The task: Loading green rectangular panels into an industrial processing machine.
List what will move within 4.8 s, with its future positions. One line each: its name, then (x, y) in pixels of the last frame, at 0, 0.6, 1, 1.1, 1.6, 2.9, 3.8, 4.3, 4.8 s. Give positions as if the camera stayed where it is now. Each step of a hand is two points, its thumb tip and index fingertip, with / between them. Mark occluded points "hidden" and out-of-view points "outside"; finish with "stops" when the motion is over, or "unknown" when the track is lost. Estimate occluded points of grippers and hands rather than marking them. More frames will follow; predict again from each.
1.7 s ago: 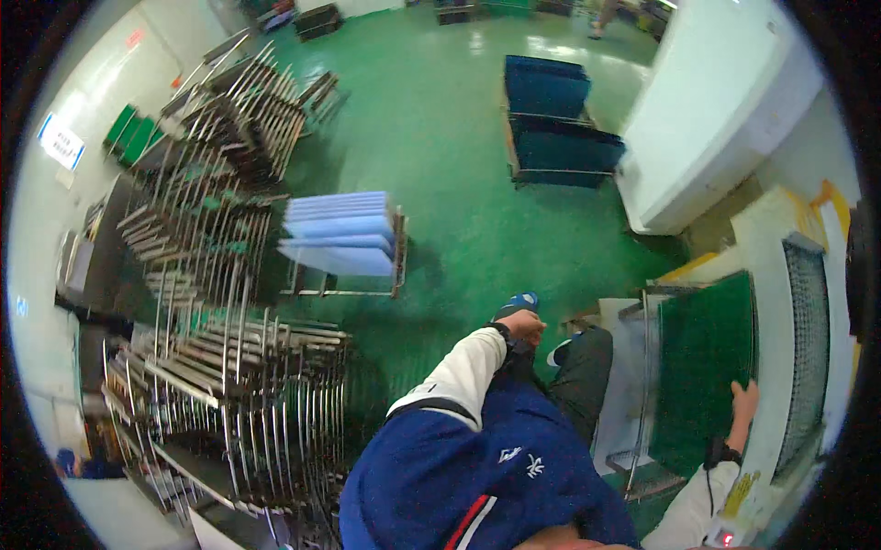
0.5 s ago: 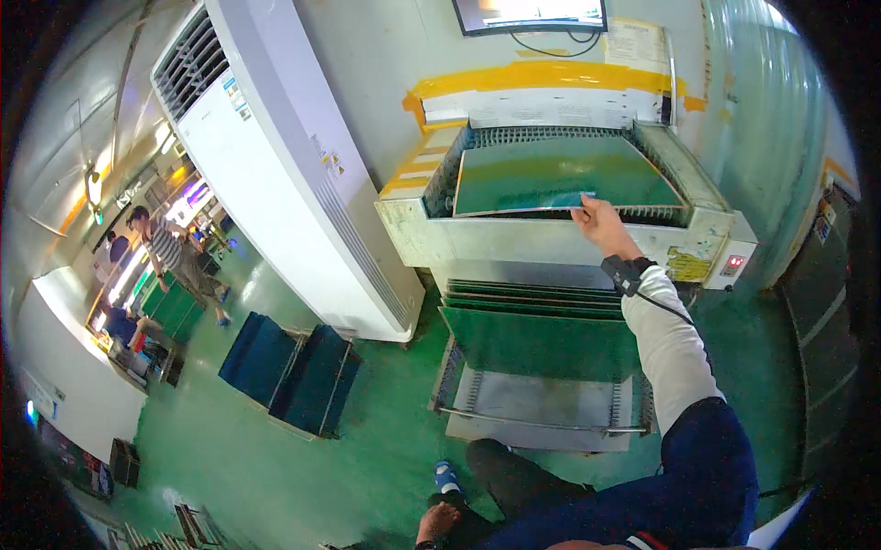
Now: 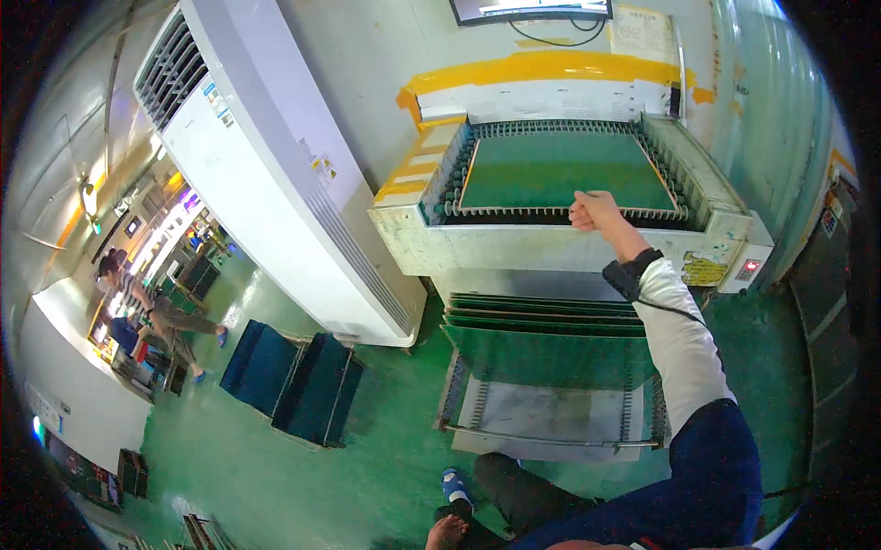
green rectangular panel: (562, 170) (560, 150) (582, 148) stops
right hand: (573, 194)/(572, 206) (557, 195)/(570, 180) (550, 225)/(557, 204) (551, 253)/(555, 226) (569, 370)/(570, 332) (565, 348)/(573, 343) stops

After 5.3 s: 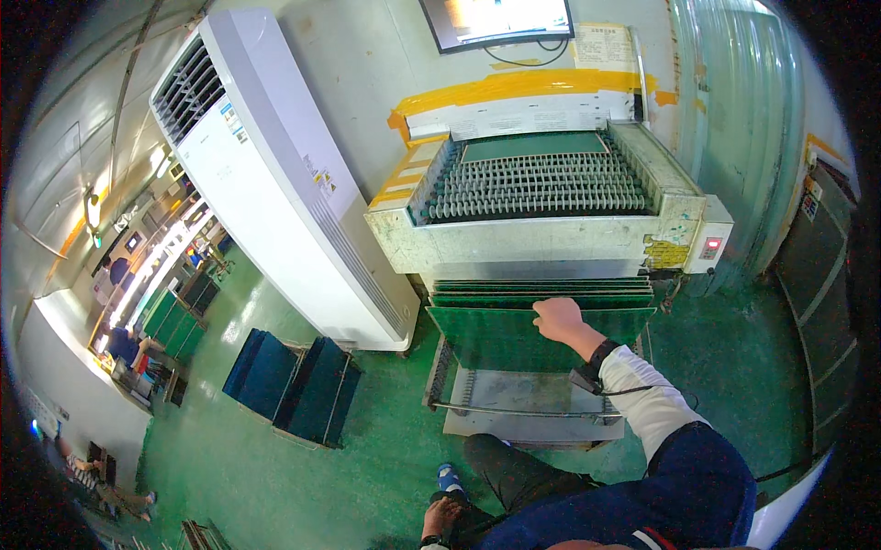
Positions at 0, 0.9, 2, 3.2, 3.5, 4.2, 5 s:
green rectangular panel: (534, 341) (534, 341) (534, 341) (529, 343) (524, 322) (509, 179) (506, 186)
right hand: (537, 322)/(544, 318) (537, 322)/(545, 318) (538, 322)/(544, 317) (542, 318)/(545, 307) (555, 277)/(559, 260) (585, 192)/(583, 190) (525, 212)/(530, 209)

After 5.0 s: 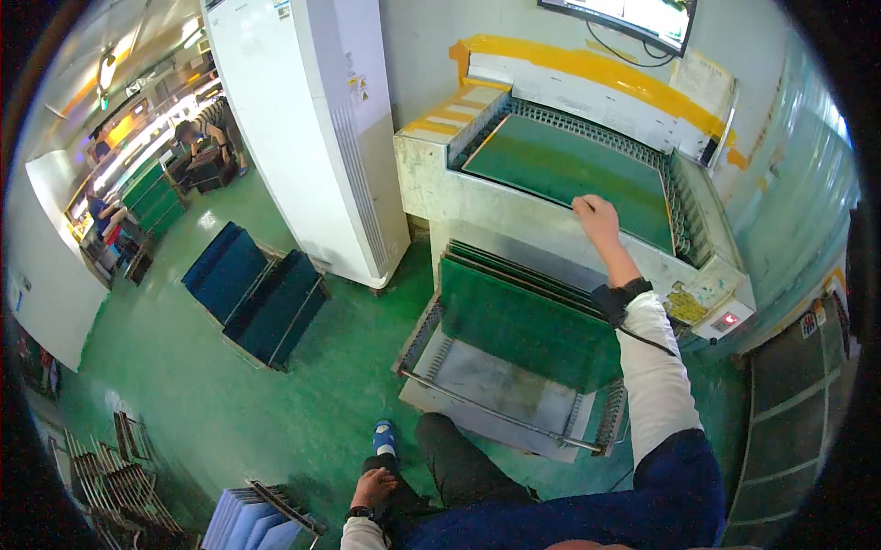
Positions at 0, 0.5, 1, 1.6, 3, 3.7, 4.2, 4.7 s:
right hand: (571, 204)/(576, 202) (569, 199)/(580, 185) (574, 201)/(584, 186) (538, 333)/(544, 307) (546, 318)/(558, 309) stops

